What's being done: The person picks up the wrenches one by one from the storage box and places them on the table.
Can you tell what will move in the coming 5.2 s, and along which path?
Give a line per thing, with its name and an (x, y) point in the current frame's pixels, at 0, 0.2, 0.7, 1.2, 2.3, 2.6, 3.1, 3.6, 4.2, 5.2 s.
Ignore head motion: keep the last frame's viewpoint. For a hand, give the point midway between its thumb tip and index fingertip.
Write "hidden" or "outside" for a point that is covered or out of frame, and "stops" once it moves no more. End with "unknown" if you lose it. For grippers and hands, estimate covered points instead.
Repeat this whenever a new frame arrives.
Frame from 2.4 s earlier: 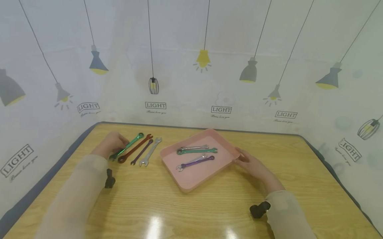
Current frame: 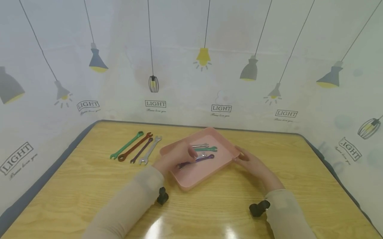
purple wrench: (197, 161) (197, 161) (197, 160) (197, 159) (173, 162) (161, 167) (140, 176) (132, 179) stops
left hand: (197, 157) (196, 158) (195, 159) (196, 159) (172, 162) (160, 168) (140, 176) (131, 180) (133, 181) (156, 165)

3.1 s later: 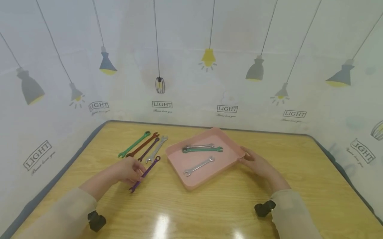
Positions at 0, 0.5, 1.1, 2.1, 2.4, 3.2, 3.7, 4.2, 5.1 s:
purple wrench: (145, 174) (137, 177) stops
left hand: (147, 174) (138, 178) (140, 179) (162, 164) (176, 159) (200, 159) (202, 163) (201, 165) (198, 163)

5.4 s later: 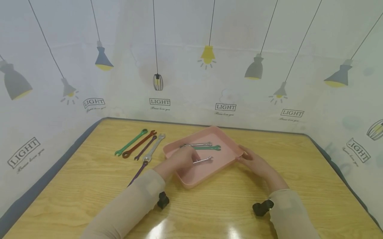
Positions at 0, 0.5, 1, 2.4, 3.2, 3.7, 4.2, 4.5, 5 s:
silver wrench: (197, 162) (195, 160) (186, 155) (126, 175) (121, 175) stops
left hand: (195, 161) (195, 159) (187, 154) (133, 168) (126, 172) (132, 163) (154, 152) (166, 149) (187, 147)

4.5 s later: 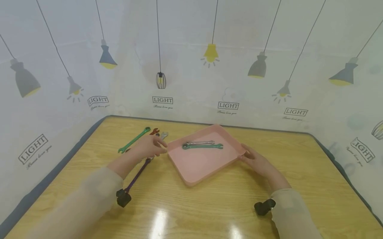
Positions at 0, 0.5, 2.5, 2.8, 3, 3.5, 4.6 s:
green ratchet wrench: (203, 146) (203, 146) hidden (204, 158) (204, 160) (204, 160) (202, 164)
small silver wrench: (200, 143) (200, 143) hidden (204, 154) (204, 157) stops
left hand: (169, 147) (189, 145) unknown

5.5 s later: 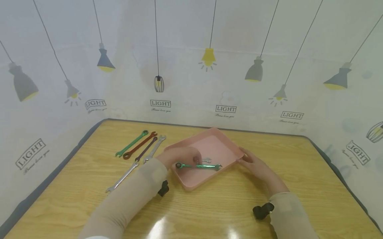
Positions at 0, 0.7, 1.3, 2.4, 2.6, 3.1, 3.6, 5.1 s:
green ratchet wrench: (199, 167) (203, 157) (188, 154) (133, 167) (123, 170) (106, 174) (101, 178) hidden
left hand: (198, 165) (201, 156) (187, 153) (137, 163) (128, 165) (112, 169) (105, 174) (155, 153)

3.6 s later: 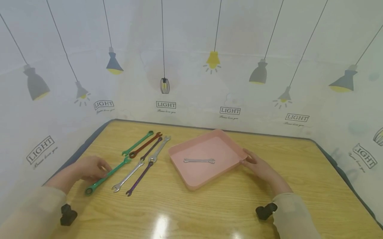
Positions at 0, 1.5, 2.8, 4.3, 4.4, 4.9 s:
left hand: (112, 172) (160, 153) (202, 154) (202, 163) (202, 163) (203, 159)

